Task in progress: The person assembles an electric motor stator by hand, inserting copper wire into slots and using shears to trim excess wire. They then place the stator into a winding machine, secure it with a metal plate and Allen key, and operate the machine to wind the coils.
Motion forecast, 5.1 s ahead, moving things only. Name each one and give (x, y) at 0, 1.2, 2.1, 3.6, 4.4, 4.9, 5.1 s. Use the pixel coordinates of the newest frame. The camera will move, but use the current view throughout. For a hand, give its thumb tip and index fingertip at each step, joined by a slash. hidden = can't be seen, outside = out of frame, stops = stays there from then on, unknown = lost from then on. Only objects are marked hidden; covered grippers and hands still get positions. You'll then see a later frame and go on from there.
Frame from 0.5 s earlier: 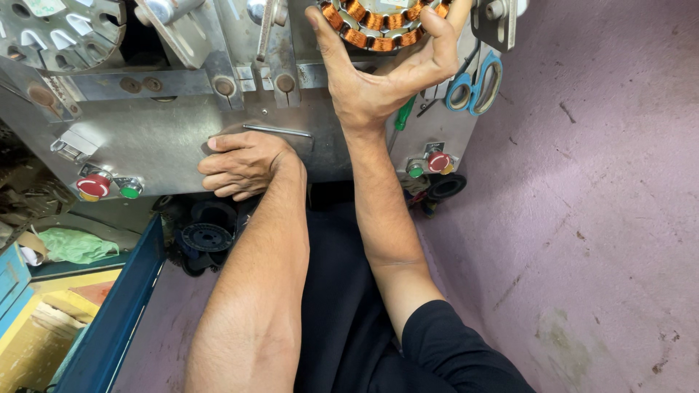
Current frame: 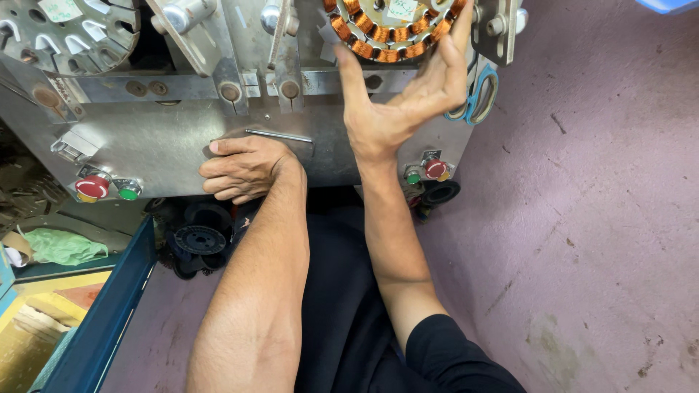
copper-wound motor stator: (393, 17) outside stops
right hand: (343, 46)/(444, 45) (521, 49)/(519, 50) (520, 40)/(507, 47) (517, 44)/(504, 56) stops

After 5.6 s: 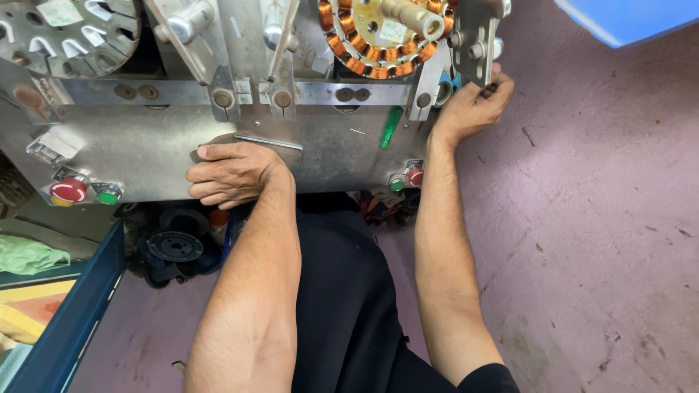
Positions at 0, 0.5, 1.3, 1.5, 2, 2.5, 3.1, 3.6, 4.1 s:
left hand: (200, 147)/(212, 167) (193, 150)/(206, 169) (187, 152)/(202, 171) (187, 151)/(204, 170) (187, 150)/(206, 171) (188, 148)/(206, 169) (190, 151)/(201, 170) (190, 134)/(192, 154) (265, 215)/(249, 207)
right hand: (493, 67)/(485, 75) (489, 85)/(486, 87) (490, 68)/(487, 71) (488, 70)/(486, 69) (487, 66)/(486, 72) (486, 65)/(482, 73) (478, 62)/(471, 81) (477, 49)/(470, 67) (471, 51)/(469, 59)

